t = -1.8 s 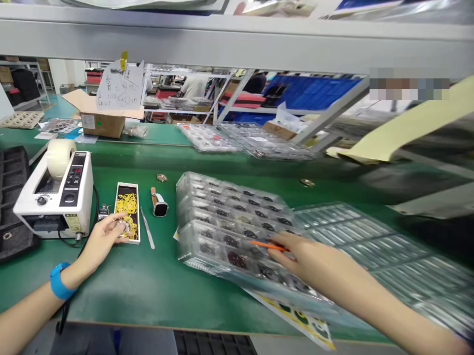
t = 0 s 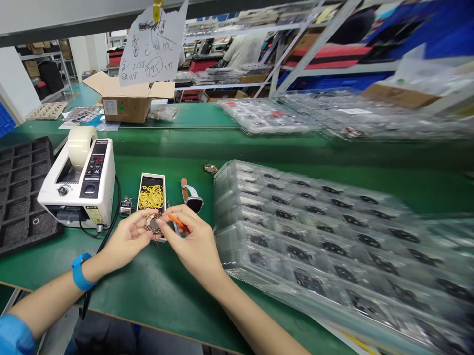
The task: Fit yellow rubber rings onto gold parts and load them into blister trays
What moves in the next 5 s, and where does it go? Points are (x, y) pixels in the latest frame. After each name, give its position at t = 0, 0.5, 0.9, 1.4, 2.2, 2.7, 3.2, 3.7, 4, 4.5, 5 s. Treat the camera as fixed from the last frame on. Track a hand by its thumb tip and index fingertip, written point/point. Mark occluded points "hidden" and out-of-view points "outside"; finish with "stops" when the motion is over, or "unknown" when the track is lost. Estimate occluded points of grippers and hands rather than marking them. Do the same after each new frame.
orange plastic stick: (179, 223) (173, 221) (174, 248) (181, 242) (180, 247) (178, 244) (180, 235) (177, 237) (180, 239) (187, 242) (182, 234)
rose gold watch case: (154, 225) (150, 225) (139, 223) (148, 227) (147, 231) (147, 235) (146, 231) (150, 227) (151, 233) (148, 222) (151, 224)
piece of clear tape: hidden hidden hidden hidden hidden hidden hidden hidden hidden (68, 219) (110, 206)
left hand: (161, 234)/(161, 212) (156, 221)/(152, 215) (149, 224)/(145, 225) (158, 232)/(153, 220) (154, 235)/(157, 224) (154, 231)/(149, 229) (155, 234)/(149, 235) (143, 224)/(155, 225) (144, 236)/(159, 218) (60, 221)/(70, 228) (105, 208)/(105, 216)
right hand: (159, 219)/(158, 226) (154, 221)/(155, 224) (157, 230)/(151, 227) (159, 224)/(154, 224) (158, 227)/(154, 229) (157, 230)/(155, 239) (156, 228)/(165, 251) (157, 217)/(160, 240) (154, 224)/(155, 236) (154, 232)/(157, 237) (162, 225)/(158, 231)

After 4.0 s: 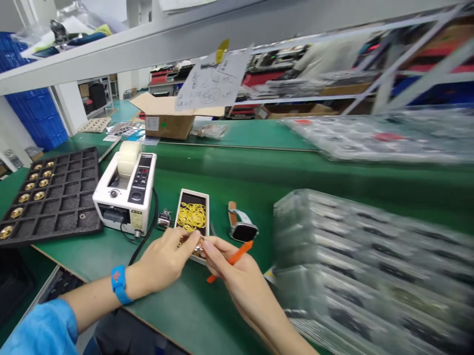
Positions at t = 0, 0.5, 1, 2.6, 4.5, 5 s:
orange plastic stick: (231, 260) (241, 265) (235, 255) (232, 256) (251, 195) (287, 254)
rose gold watch case: (197, 247) (196, 235) (204, 237) (196, 243) (261, 182) (261, 182)
piece of clear tape: hidden (113, 216) (160, 211) (191, 243) hidden hidden
left hand: (186, 249)/(205, 234) (108, 217)/(113, 225) (155, 212)/(154, 219) (192, 243)/(184, 248) unknown
right hand: (202, 238)/(198, 252) (201, 245)/(202, 253) (213, 240)/(204, 247) (206, 244)/(203, 257) (250, 196)/(244, 203) (314, 221)/(255, 249)

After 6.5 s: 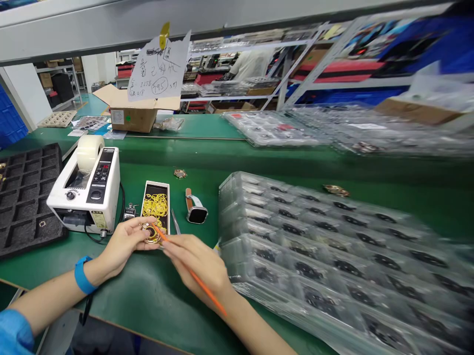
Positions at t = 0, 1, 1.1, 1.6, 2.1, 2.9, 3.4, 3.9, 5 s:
orange plastic stick: (188, 268) (172, 252) (174, 252) (181, 245) (176, 270) (321, 282) (345, 259) (297, 254) (193, 234)
rose gold watch case: (152, 233) (157, 241) (158, 241) (152, 231) (152, 231) (140, 222) (143, 227) (147, 231) (156, 232)
dark round watch dial: hidden hidden hidden hidden hidden hidden hidden (277, 240) (160, 232)
left hand: (156, 233)/(157, 221) (159, 253)/(169, 228) (159, 254)/(171, 230) (154, 243)/(156, 219) (153, 245)/(157, 221) (147, 226)/(144, 211) (153, 233)/(148, 217) (155, 238)/(158, 238) (160, 240)/(165, 217)
right hand: (171, 248)/(160, 247) (167, 239)/(163, 241) (167, 242)/(164, 248) (162, 236)/(159, 234) (159, 247)/(151, 251) (291, 250)/(269, 241) (348, 265)/(365, 275) (267, 247)/(269, 241) (165, 233)/(164, 238)

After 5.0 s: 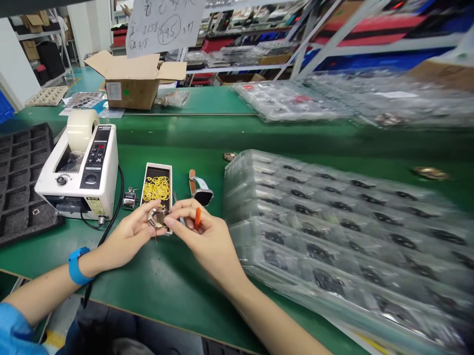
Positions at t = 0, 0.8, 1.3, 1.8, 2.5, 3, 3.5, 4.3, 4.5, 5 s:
orange plastic stick: (198, 218) (186, 220) (179, 216) (181, 259) (181, 240) (179, 238) (178, 236) (193, 240) (182, 245) (177, 255)
rose gold watch case: (157, 217) (157, 220) (152, 218) (148, 215) (153, 221) (152, 223) (153, 222) (147, 228) (150, 236) (151, 232)
left hand: (162, 226)/(166, 201) (164, 226)/(168, 208) (161, 216)/(158, 209) (155, 217)/(148, 220) (156, 227)/(161, 216) (153, 226)/(160, 217) (154, 226)/(161, 218) (158, 223)/(148, 221) (159, 227)/(148, 225) (159, 229)/(149, 225)
right hand: (167, 218)/(165, 224) (166, 216)/(166, 225) (159, 215)/(162, 218) (157, 232)/(152, 231) (160, 222)/(156, 223) (161, 222)/(157, 224) (161, 222)/(157, 221) (171, 225)/(166, 221) (165, 223)/(156, 225) (162, 228)/(153, 231)

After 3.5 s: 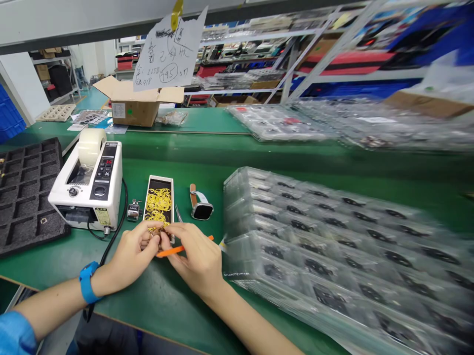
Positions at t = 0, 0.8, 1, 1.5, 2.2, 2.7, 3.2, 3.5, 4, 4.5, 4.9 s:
orange plastic stick: (183, 248) (197, 252) (187, 257) (182, 266) (179, 264) (192, 242) (202, 247) (202, 242) (195, 235) stops
rose gold watch case: (158, 234) (153, 239) (155, 247) (157, 243) (151, 235) (150, 226) (170, 219) (162, 225) (167, 228) (165, 232) (165, 233)
piece of clear tape: hidden hidden hidden hidden hidden hidden (78, 221) (83, 218) (163, 226) (162, 230) (162, 231)
left hand: (160, 237)/(165, 230) (163, 234)/(153, 232) (165, 239)/(154, 236) (164, 240)/(155, 237) (164, 238)/(155, 235) (152, 227)/(155, 234) (93, 234)/(102, 231) (81, 213)/(84, 219) (162, 231)/(154, 243) stops
right hand: (166, 233)/(163, 233) (176, 237)/(172, 232) (170, 235)/(162, 237) (167, 239)/(159, 242) (163, 242)/(162, 249) (165, 227)/(169, 248) (169, 230)/(172, 238) (167, 230)/(169, 237) (178, 225)/(175, 232) (175, 230)/(173, 238) (172, 231)/(172, 238)

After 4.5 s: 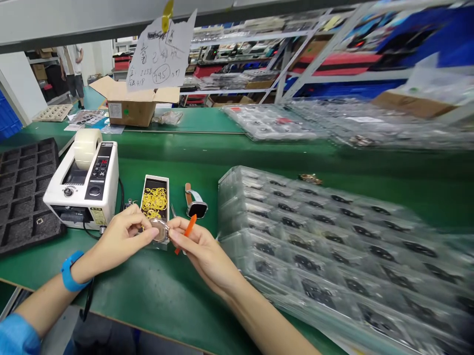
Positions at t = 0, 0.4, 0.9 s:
left hand: (156, 229)/(151, 241) (156, 230)/(149, 242) (149, 223)/(152, 225)

